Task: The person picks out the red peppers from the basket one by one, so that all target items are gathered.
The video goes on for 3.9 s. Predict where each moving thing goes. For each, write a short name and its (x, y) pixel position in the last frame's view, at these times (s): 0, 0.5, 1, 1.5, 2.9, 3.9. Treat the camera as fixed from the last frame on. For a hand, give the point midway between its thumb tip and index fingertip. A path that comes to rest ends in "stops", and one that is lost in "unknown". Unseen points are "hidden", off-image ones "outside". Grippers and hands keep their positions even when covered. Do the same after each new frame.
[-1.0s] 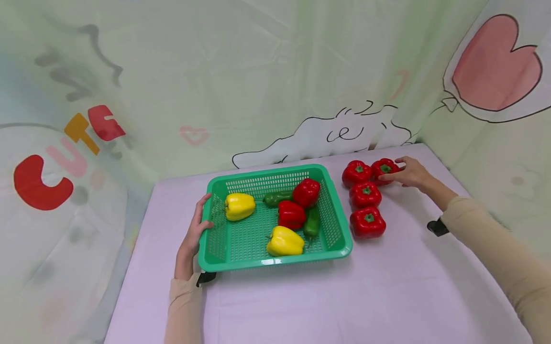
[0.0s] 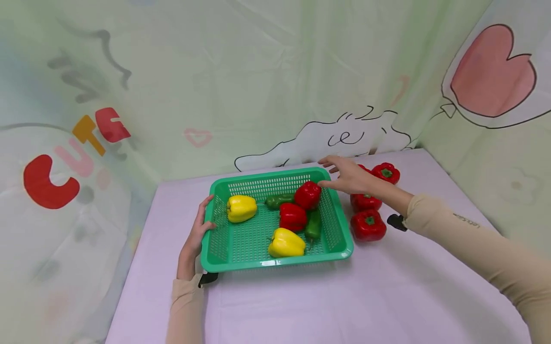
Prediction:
red bell pepper: (293, 217) (293, 217) (288, 217) (287, 219) (304, 200) (381, 173)
right hand: (331, 175) (291, 210) (292, 216) (294, 219) (314, 200) (390, 171)

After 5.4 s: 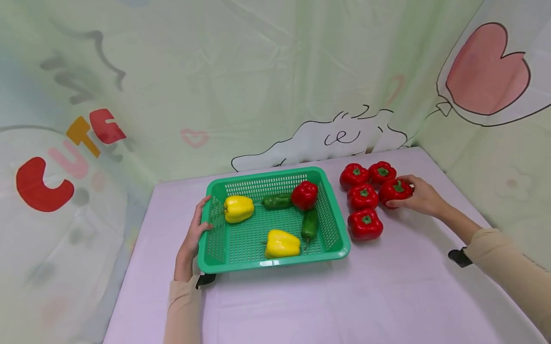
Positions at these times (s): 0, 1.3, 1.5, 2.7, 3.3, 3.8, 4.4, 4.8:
right hand: (405, 191) (402, 189) (403, 185) (330, 175) (300, 189) (299, 195) (309, 200) (306, 198)

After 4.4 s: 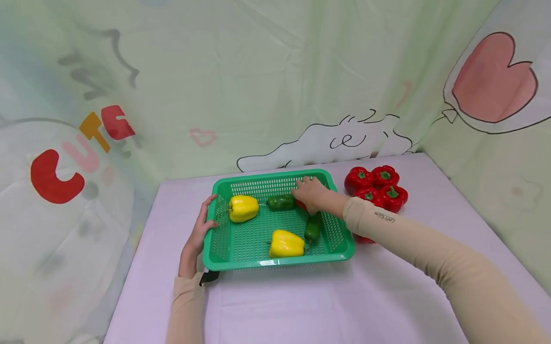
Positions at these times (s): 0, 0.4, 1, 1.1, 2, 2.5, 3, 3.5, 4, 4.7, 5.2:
red bell pepper: (303, 202) (302, 199) (290, 204) (288, 205) (283, 199) (283, 193) (291, 216) (291, 216) (293, 217) (290, 212) (286, 201)
right hand: (314, 202) (310, 199) (303, 204) (301, 204) (296, 196) (296, 188) (296, 181) (291, 197) (291, 213) (294, 208) (295, 197)

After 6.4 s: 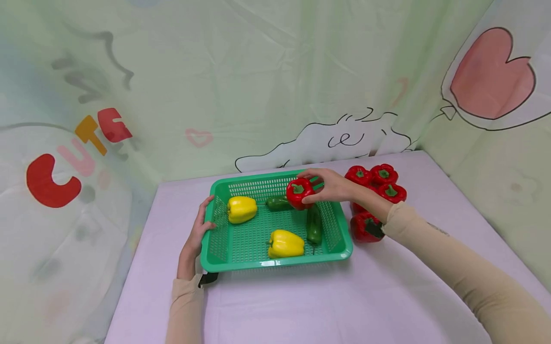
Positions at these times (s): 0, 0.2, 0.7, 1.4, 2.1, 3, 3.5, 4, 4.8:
red bell pepper: (300, 193) (303, 192) (312, 191) (316, 190) (322, 187) (328, 185) (333, 185) (338, 183) (346, 184)
right hand: (312, 189) (315, 189) (325, 188) (332, 185) (338, 181) (346, 179) (351, 179) (357, 178) (364, 178)

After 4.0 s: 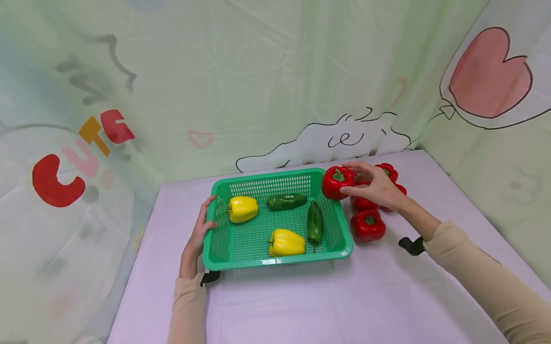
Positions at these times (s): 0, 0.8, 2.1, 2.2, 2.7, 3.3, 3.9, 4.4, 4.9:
red bell pepper: (337, 183) (345, 183) (353, 184) (353, 185) (360, 187) (367, 191) (381, 194) (391, 195) (396, 197)
right hand: (356, 178) (364, 177) (371, 177) (373, 177) (379, 180) (388, 183) (401, 185) (411, 188) (418, 191)

